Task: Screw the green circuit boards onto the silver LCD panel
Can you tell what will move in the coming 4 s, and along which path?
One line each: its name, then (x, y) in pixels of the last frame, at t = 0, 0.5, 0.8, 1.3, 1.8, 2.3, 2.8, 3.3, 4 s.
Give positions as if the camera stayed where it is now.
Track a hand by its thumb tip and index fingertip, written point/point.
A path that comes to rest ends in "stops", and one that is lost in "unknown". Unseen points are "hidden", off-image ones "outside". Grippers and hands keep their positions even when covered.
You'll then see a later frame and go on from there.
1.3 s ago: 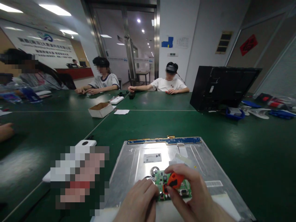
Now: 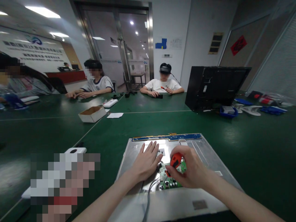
orange and black screwdriver: (175, 162) (176, 162) (177, 168) (171, 164) (171, 162) (170, 156) (172, 157) (172, 159) (172, 163)
left hand: (162, 155)/(160, 146) (161, 175)/(162, 178) (160, 187)/(165, 187) (156, 189)/(164, 189) (156, 193)/(163, 190) (155, 191)/(159, 187) (157, 189)/(160, 186) (156, 191)/(159, 188) (155, 190)/(161, 189)
right hand: (170, 165)/(171, 154) (177, 170)/(176, 153) (173, 177)/(178, 161) (173, 172)/(170, 159) (172, 169)/(170, 157) (172, 163)/(170, 149) (173, 165)/(173, 148) (173, 165)/(174, 150) (172, 171)/(171, 157)

